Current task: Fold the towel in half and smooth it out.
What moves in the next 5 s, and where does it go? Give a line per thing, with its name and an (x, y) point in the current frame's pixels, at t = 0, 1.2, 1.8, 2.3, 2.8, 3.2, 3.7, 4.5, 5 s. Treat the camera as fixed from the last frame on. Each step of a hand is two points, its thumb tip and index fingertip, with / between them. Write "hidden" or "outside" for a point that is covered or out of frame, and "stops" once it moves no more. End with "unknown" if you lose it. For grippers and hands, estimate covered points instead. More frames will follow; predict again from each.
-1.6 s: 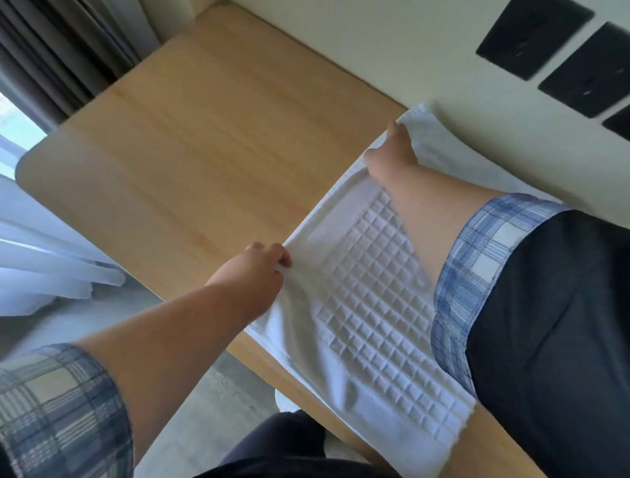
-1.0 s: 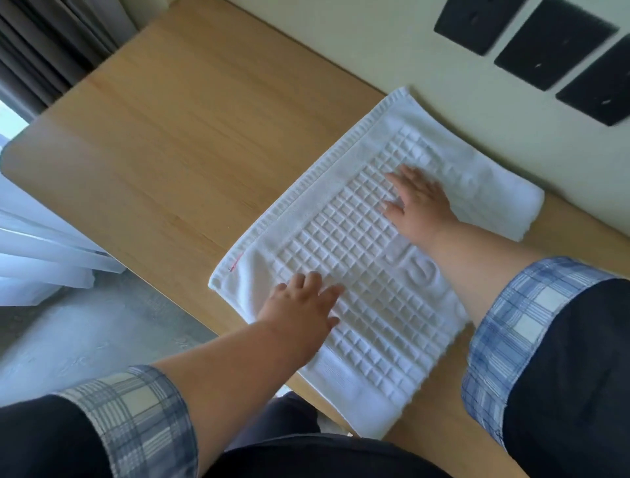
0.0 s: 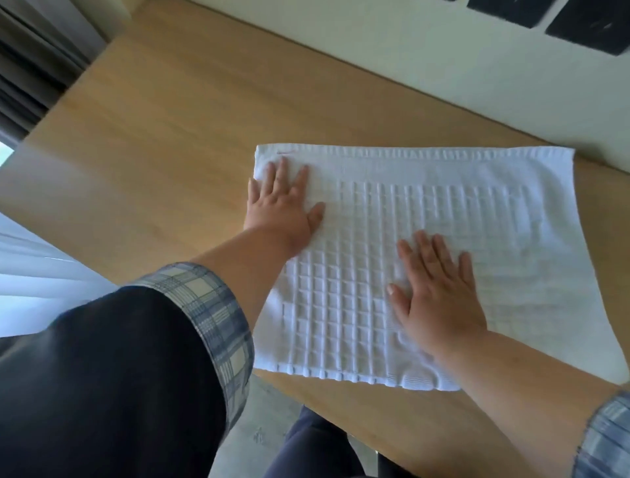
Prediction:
white waffle-textured towel: (423, 261) (387, 255) (419, 267) (429, 268) (413, 268) (455, 261) (439, 256) (462, 265) (467, 277)
left hand: (319, 202)/(299, 163) (407, 281)/(392, 235) (470, 347)/(460, 299) (419, 358)/(420, 312) (329, 365)/(336, 308) (347, 309)/(366, 262) (444, 389)/(465, 341) (528, 442)/(608, 441) (592, 476)/(607, 454)
right hand: (396, 280)/(407, 241) (538, 276)/(569, 246) (536, 327)/(556, 285) (427, 355)/(432, 304) (389, 337)/(423, 296) (425, 337)/(480, 321) (520, 385)/(565, 362) (613, 286)/(626, 269) outside/(629, 249)

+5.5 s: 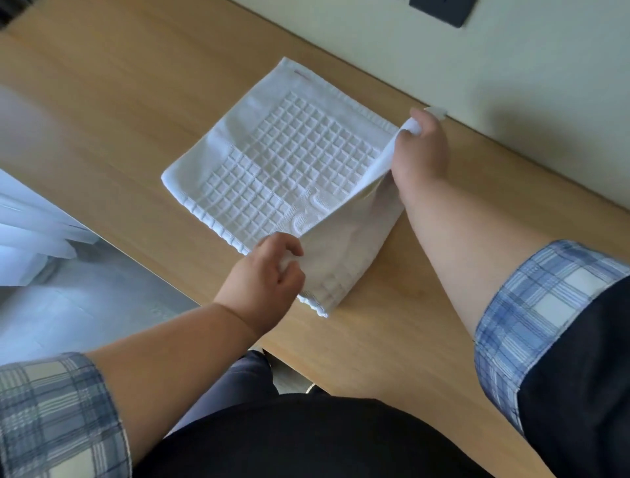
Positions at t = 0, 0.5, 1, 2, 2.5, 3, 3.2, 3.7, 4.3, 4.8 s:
white waffle-textured towel: (305, 182) (289, 176) (345, 175) (354, 186) (352, 186) (356, 219) (356, 231) (344, 268) (344, 261) (346, 261)
left hand: (292, 266)/(306, 255) (251, 238)/(262, 227) (303, 268)/(300, 251) (259, 202)/(252, 199) (256, 193)/(258, 206) (241, 299)/(247, 294) (251, 330)/(248, 321) (258, 392)/(266, 346) (264, 376)/(272, 352) (322, 371)/(338, 328)
right hand: (409, 136)/(412, 110) (358, 149)/(350, 134) (398, 218)/(400, 200) (458, 184)/(457, 191) (459, 204)/(467, 193) (473, 311)/(460, 302) (467, 342)/(460, 340) (479, 398)/(466, 390) (471, 362)/(474, 370) (411, 341)/(417, 326)

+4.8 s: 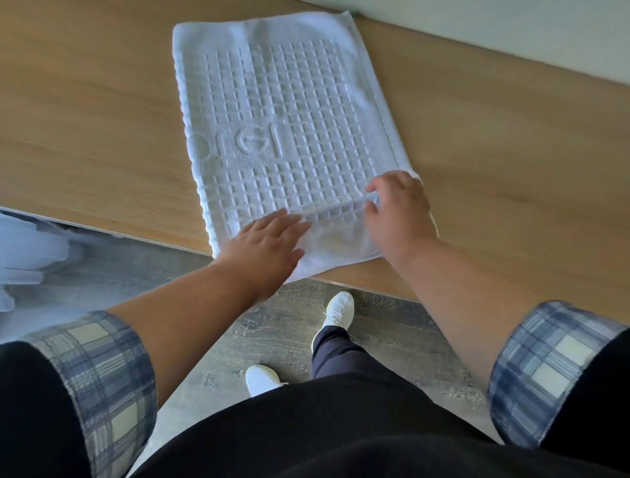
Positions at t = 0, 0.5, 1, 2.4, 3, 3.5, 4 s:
white waffle-textured towel: (290, 143) (296, 141) (297, 148) (298, 131) (296, 138) (288, 141) (295, 135)
left hand: (302, 247)/(305, 213) (325, 172)/(323, 132) (355, 121)/(355, 87) (352, 70)/(359, 40) (253, 81)/(240, 54) (241, 149)/(234, 116) (274, 301)/(267, 245)
right hand: (372, 202)/(373, 187) (342, 215)/(387, 168) (345, 209)/(364, 176) (299, 146)/(311, 118) (302, 153)/(314, 121) (303, 153)/(318, 121) (347, 260)/(358, 208)

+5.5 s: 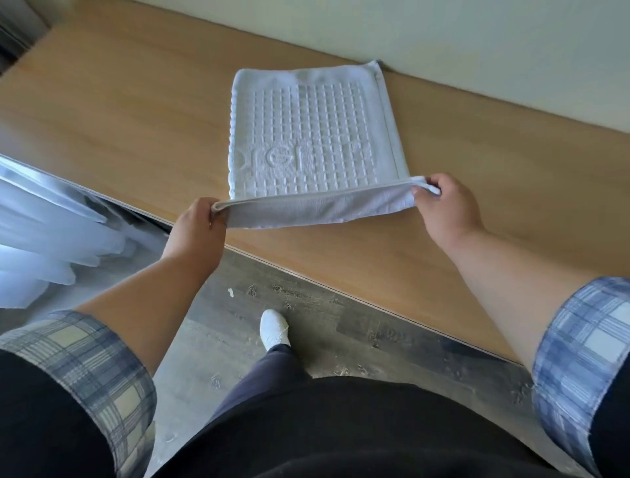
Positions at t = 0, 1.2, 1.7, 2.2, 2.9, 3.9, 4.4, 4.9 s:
white waffle-textured towel: (313, 148) (301, 126) (307, 128) (312, 133) (330, 132) (324, 124) (333, 142) (328, 137)
left hand: (218, 207)/(221, 210) (234, 144)/(210, 135) (290, 170)/(300, 141) (279, 163)/(273, 134) (261, 128)/(255, 114) (237, 93)/(242, 99) (266, 89)/(261, 92) (258, 116)/(247, 105)
right hand: (417, 189)/(418, 188) (375, 138)/(392, 117) (329, 165)/(337, 141) (355, 162)/(382, 139) (334, 183)/(359, 158) (422, 159)/(419, 160) (422, 131)/(421, 137) (401, 142)/(421, 132)

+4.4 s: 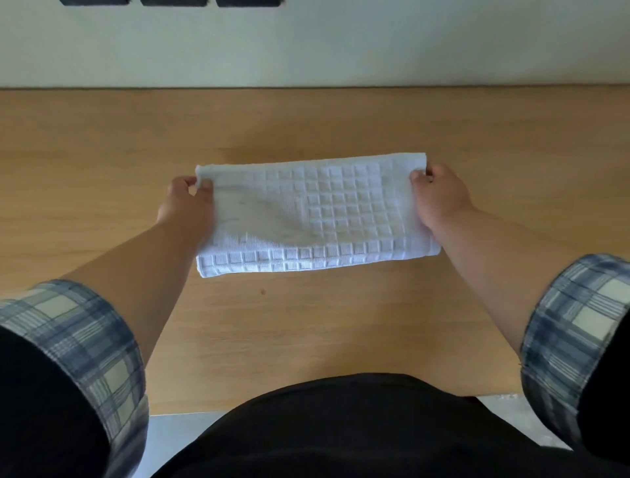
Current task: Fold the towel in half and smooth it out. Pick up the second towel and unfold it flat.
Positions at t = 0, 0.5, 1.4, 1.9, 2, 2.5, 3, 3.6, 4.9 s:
white waffle-textured towel: (317, 212) (308, 208) (307, 209) (298, 218) (300, 222) (301, 232) outside outside outside
left hand: (203, 176)/(193, 175) (212, 222)/(188, 209) (257, 200)/(244, 168) (208, 238)/(182, 215) (214, 250)/(194, 223) (212, 238)/(214, 227) outside/(10, 168) outside (240, 312)/(269, 241)
right hand: (419, 167)/(416, 170) (399, 186)/(414, 163) (309, 203)/(316, 164) (400, 219)/(402, 203) (400, 227)/(400, 209) (370, 227)/(379, 200) (214, 196)/(203, 160) (22, 136)/(23, 107) (332, 334)/(406, 300)

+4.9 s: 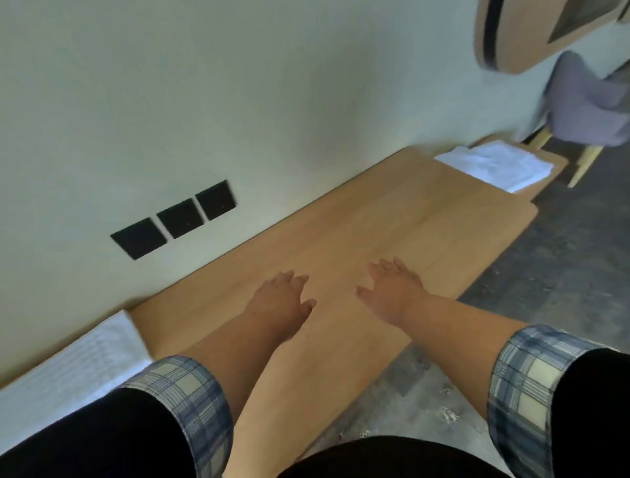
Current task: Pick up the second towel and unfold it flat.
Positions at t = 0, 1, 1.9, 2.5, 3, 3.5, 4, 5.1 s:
small plain white towel: (479, 161) (479, 161) (479, 161) (479, 161) (462, 164) (488, 136) (527, 76) (607, 122)
left hand: (315, 296)/(306, 269) outside/(610, 166) (578, 154)/(550, 151) (505, 145)/(484, 145) (474, 166)/(453, 169) (502, 142)/(492, 134) (531, 88)/(526, 77) (613, 148)/(605, 125)
right hand: (354, 282)/(371, 259) outside (622, 135)/(613, 124) (526, 136)/(517, 132) (475, 168)/(462, 164) (504, 140)/(494, 135) (533, 82)/(526, 82) (593, 157)/(575, 130)

